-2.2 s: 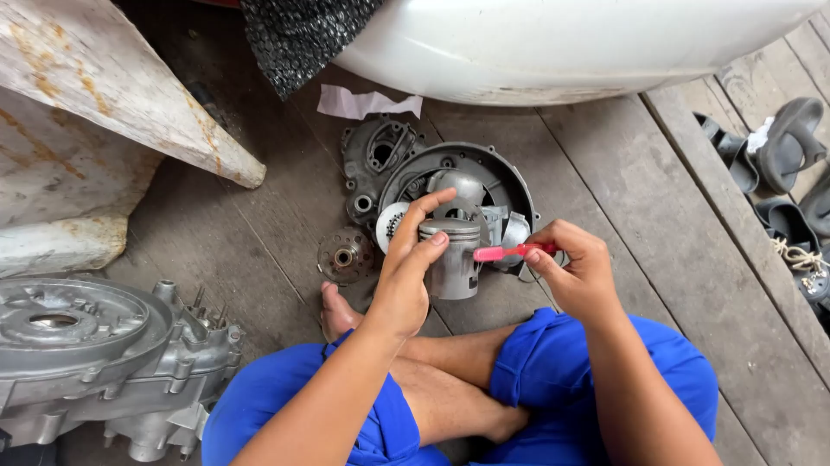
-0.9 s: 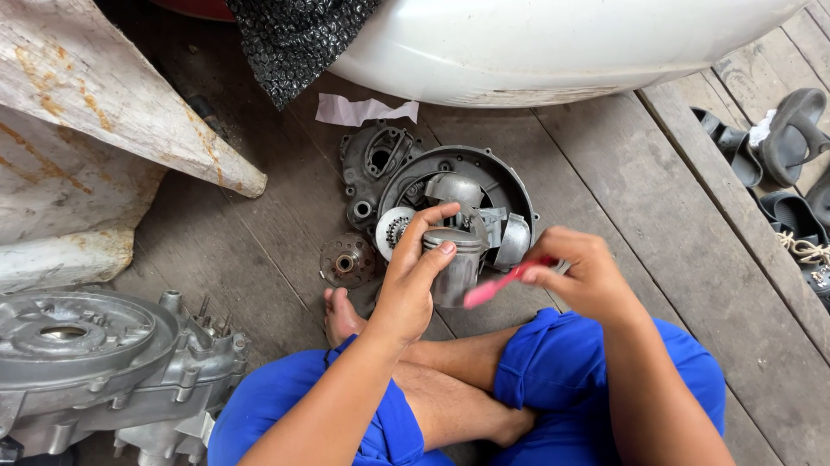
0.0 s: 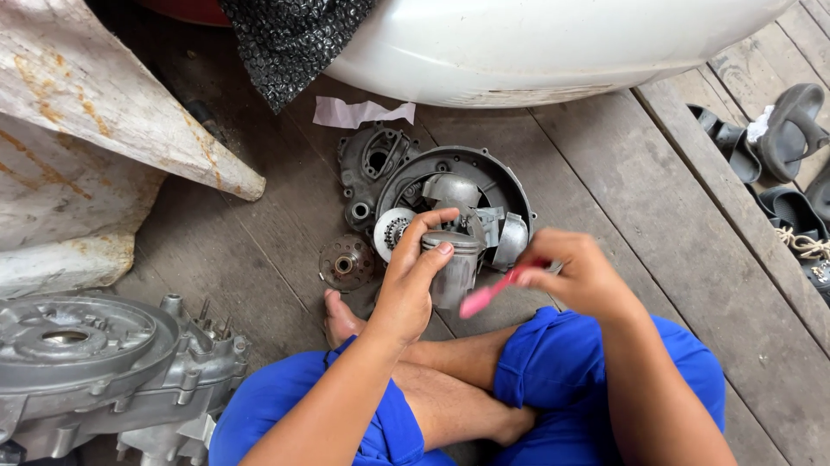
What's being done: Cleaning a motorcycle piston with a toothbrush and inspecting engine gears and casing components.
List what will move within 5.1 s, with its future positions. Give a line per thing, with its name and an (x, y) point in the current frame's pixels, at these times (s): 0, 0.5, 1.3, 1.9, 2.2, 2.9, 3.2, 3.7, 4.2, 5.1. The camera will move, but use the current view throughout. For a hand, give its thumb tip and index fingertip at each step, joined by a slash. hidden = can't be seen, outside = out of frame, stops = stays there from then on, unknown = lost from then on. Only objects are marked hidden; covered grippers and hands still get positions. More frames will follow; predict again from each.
pink and red toothbrush: (507, 281) (506, 283) (511, 258) (508, 275) (504, 284) (511, 266) (513, 257) (502, 265) (497, 289) (499, 290)
left hand: (447, 242)/(454, 204) (436, 235)/(454, 208) (461, 241)/(457, 212) (441, 241)/(459, 220) (443, 246)/(464, 225) (442, 248)/(469, 227) (441, 246)/(465, 223) (434, 243)/(457, 219) (431, 244)/(455, 220) (454, 253)/(470, 226)
right hand: (508, 279)/(516, 272) (508, 279)/(517, 273) (519, 259)/(525, 256) (509, 274)/(518, 272) (500, 283)/(510, 282) (511, 270)/(519, 277) (514, 260)/(519, 271) (504, 265)/(488, 264) (494, 290)/(484, 294) (494, 274)/(503, 293)

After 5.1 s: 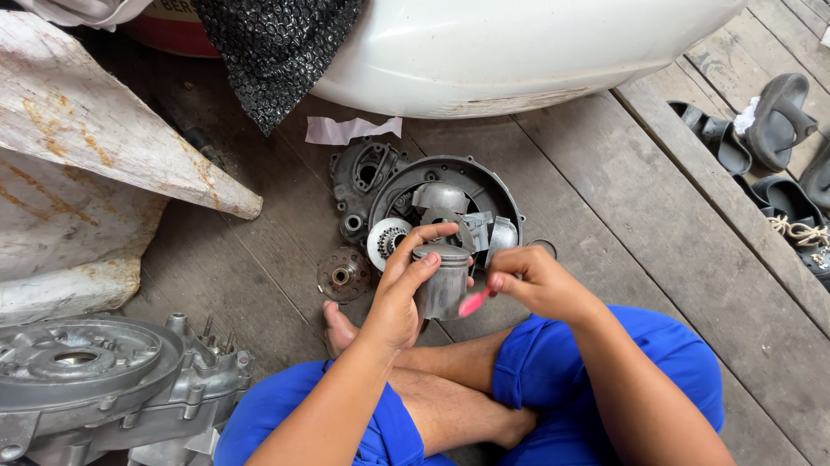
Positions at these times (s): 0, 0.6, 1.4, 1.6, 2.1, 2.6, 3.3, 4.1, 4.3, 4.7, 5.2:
pink and red toothbrush: (488, 291) (485, 292) (486, 296) (494, 266) (487, 298) (495, 263) (492, 283) (485, 304) (490, 293) (494, 265) (498, 264)
left hand: (437, 256)/(454, 230) (432, 253)/(448, 229) (430, 253)/(453, 232) (433, 253)/(458, 233) (432, 254)/(457, 234) (435, 256)/(459, 235) (435, 254)/(456, 232) (435, 253)/(455, 232) (434, 253)/(452, 231) (422, 244)/(443, 220) (444, 242)/(445, 216)
right hand: (481, 276)/(493, 294) (479, 278)/(493, 293) (477, 284)/(500, 301) (495, 253)/(505, 279) (478, 283)/(499, 303) (497, 250)/(507, 275) (488, 270)/(506, 286) (482, 284)/(502, 294) (485, 279)/(506, 289) (500, 255)/(507, 273) (501, 254)/(509, 274)

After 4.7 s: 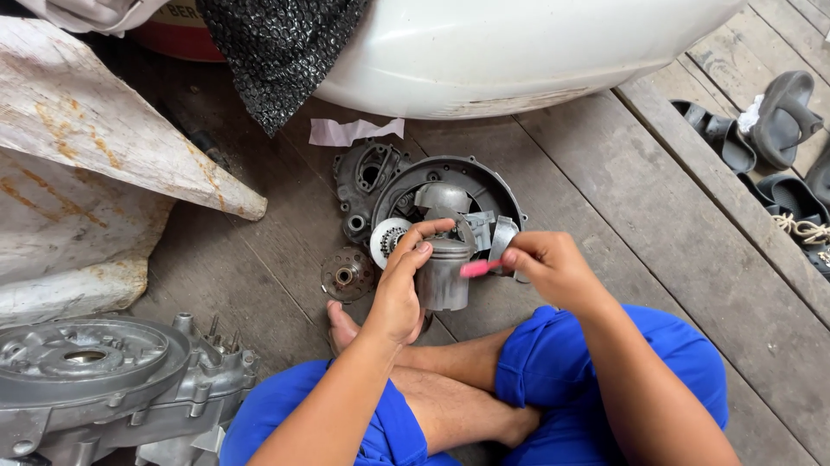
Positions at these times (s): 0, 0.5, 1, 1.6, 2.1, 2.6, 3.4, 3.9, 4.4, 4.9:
grey metal piston: (442, 274) (445, 276) (444, 275) (443, 272) (447, 274) (452, 278) (452, 281) (455, 287) stops
pink and red toothbrush: (497, 264) (501, 263) (496, 262) (490, 288) (492, 283) (497, 272) (499, 258) (507, 255) stops
left hand: (425, 243)/(445, 219) (446, 241)/(447, 215) (435, 241)/(447, 217) (445, 240)/(441, 212) (452, 242)/(451, 218) (450, 246)/(458, 226) (466, 265)/(471, 230) (445, 257)/(459, 217) (455, 261)/(465, 222) (456, 259)/(459, 222)
right hand: (503, 254)/(510, 272) (503, 254)/(512, 274) (504, 254)/(510, 270) (488, 275)/(501, 288) (487, 272)/(501, 284) (499, 259)/(513, 279) (497, 242)/(498, 264) (509, 240)/(500, 256) (505, 245)/(500, 259) (507, 243)/(508, 254)

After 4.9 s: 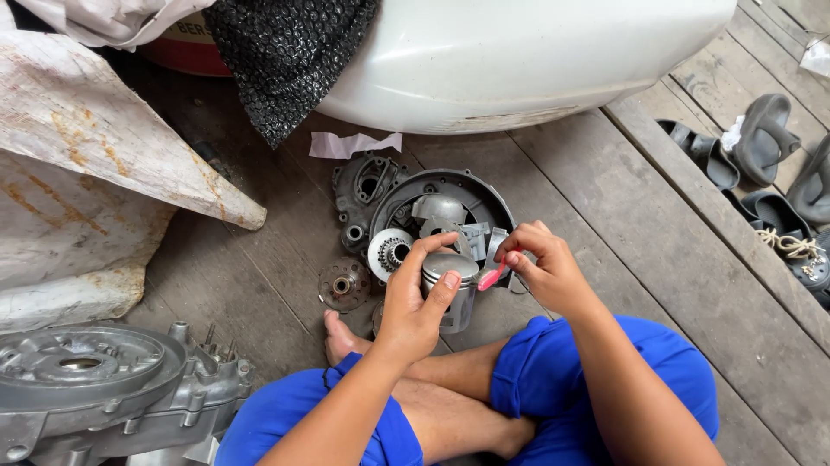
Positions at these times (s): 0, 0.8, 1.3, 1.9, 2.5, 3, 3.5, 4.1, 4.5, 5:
left hand: (451, 267)/(454, 231) (443, 261)/(445, 227) (437, 261)/(447, 229) (431, 259)/(448, 228) (422, 257)/(449, 234) (418, 263)/(453, 244) (424, 261)/(453, 234) (437, 269)/(451, 233) (442, 267)/(452, 235) (448, 267)/(453, 235)

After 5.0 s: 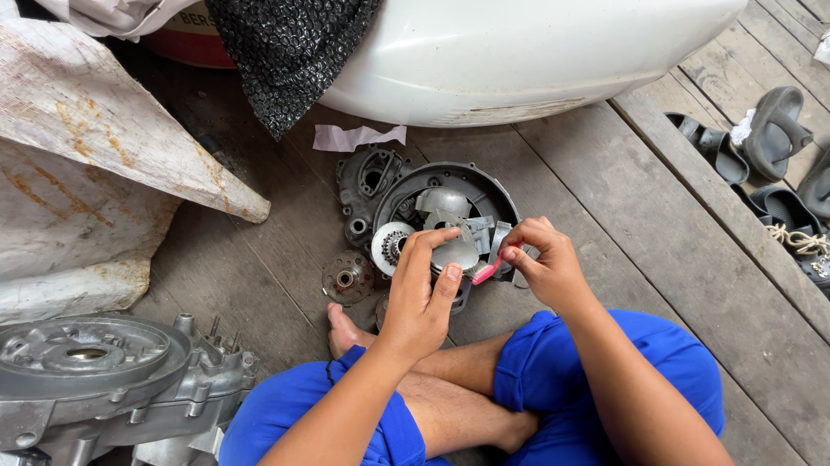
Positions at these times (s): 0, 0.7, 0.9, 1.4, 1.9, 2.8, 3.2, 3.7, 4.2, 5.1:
left hand: (453, 261)/(457, 229) (454, 264)/(455, 219) (455, 264)/(454, 220) (440, 257)/(447, 215) (445, 260)/(448, 214) (425, 260)/(453, 215) (431, 265)/(456, 213) (450, 268)/(459, 217) (455, 270)/(459, 218) (450, 269)/(457, 224)

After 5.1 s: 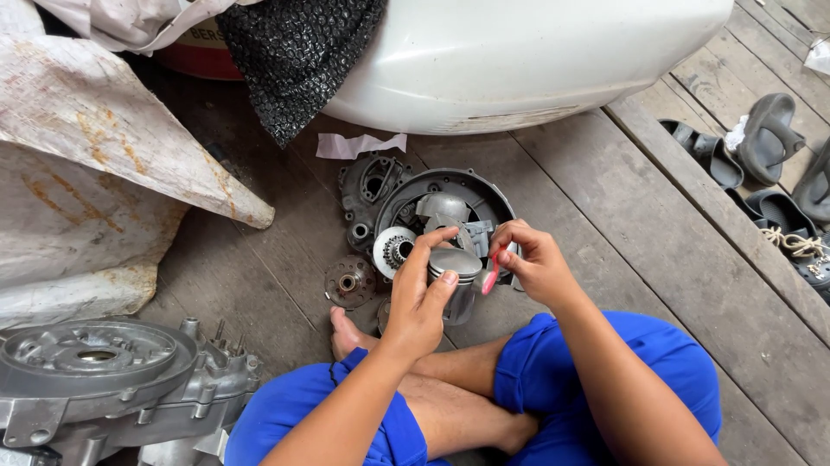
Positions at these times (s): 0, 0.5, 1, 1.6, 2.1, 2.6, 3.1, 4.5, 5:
pink and red toothbrush: (495, 268) (498, 254) (494, 252) (492, 258) (489, 254) (485, 260) (481, 265) (492, 251) (491, 252)
left hand: (449, 269)/(456, 226) (438, 262)/(449, 220) (432, 259)/(444, 219) (436, 261)/(448, 220) (430, 258)/(444, 219) (436, 261)/(443, 218) (439, 261)/(444, 219) (445, 262)/(436, 216) (442, 264)/(436, 217)
right hand: (492, 253)/(493, 258) (494, 241)/(498, 249) (492, 238)/(493, 246) (487, 245)/(490, 251) (485, 240)/(488, 248) (478, 246)/(479, 254) (478, 249)/(482, 256) (489, 238)/(494, 243) (486, 238)/(490, 245)

